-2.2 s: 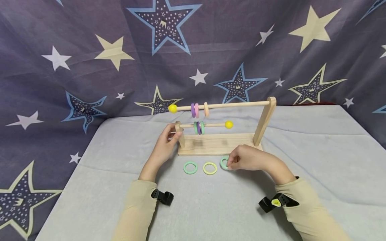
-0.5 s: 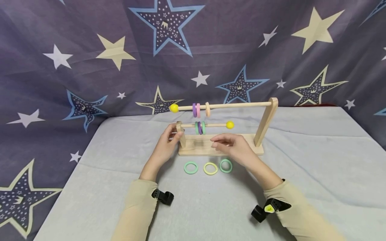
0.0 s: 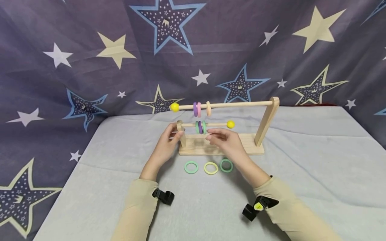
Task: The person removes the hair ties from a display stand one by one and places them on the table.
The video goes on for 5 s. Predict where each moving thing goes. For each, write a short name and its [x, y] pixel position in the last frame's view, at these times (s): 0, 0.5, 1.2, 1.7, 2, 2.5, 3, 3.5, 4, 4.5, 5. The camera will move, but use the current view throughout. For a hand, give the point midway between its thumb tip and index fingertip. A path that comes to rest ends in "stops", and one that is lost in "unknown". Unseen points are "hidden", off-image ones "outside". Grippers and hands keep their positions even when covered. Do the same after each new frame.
green hair tie: [204, 127] [204, 127] [204, 128] [207, 128] [211, 128] [214, 128] [221, 127] [225, 127] [229, 126] [231, 126] [233, 125]
right hand: [204, 134] [198, 134] [199, 135] [205, 134] [208, 133] [213, 132] [218, 132] [223, 132] [226, 131] [228, 130] [229, 129]

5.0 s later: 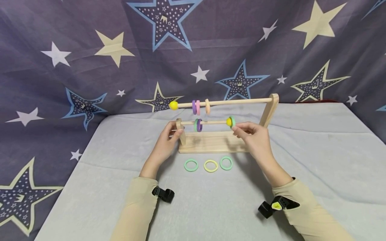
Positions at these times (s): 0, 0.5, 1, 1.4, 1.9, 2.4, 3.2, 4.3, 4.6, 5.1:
green hair tie: [233, 123] [237, 123] [239, 124] [243, 131] [246, 139] [243, 150] [242, 161] stops
right hand: [229, 127] [233, 126] [236, 129] [241, 134] [245, 143] [244, 154] [243, 165] [240, 168] stops

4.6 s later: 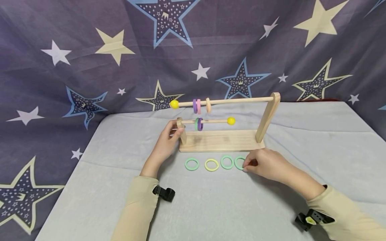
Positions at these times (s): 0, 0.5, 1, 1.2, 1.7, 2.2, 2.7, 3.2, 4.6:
right hand: [240, 168] [239, 166] [231, 156] [225, 153] [209, 143] [203, 133] [198, 129] [195, 129] [202, 129]

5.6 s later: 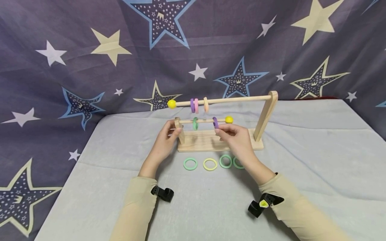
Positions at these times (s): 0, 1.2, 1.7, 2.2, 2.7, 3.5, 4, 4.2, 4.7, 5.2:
purple hair tie: [215, 123] [221, 123] [227, 121] [232, 119] [234, 120] [244, 131] [250, 142] [252, 146] [255, 156] [255, 159]
right hand: [212, 129] [222, 126] [225, 125] [228, 123] [229, 124] [244, 136] [250, 147] [253, 151] [255, 160] [256, 163]

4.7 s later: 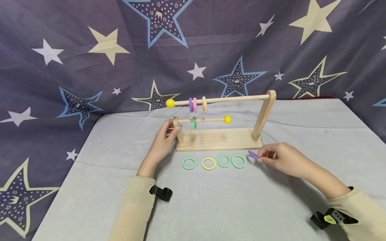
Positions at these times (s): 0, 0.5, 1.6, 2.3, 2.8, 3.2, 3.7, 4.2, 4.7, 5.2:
right hand: [254, 159] [254, 162] [252, 165] [246, 161] [236, 162] [229, 160] [221, 156] [214, 152] [206, 149] [196, 146]

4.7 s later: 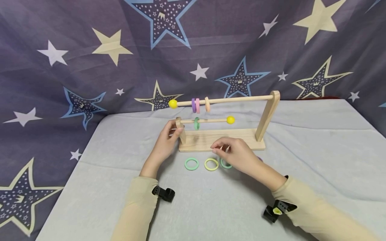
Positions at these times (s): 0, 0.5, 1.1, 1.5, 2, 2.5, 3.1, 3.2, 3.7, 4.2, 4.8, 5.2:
green hair tie: [197, 123] [197, 123] [197, 123] [197, 123] [197, 123] [197, 123] [195, 124] [196, 124] [196, 124] [202, 124] [209, 123] [211, 123]
right hand: [208, 150] [199, 147] [192, 140] [193, 133] [195, 130] [193, 130] [190, 131] [190, 130] [194, 131] [199, 130] [205, 128] [207, 129]

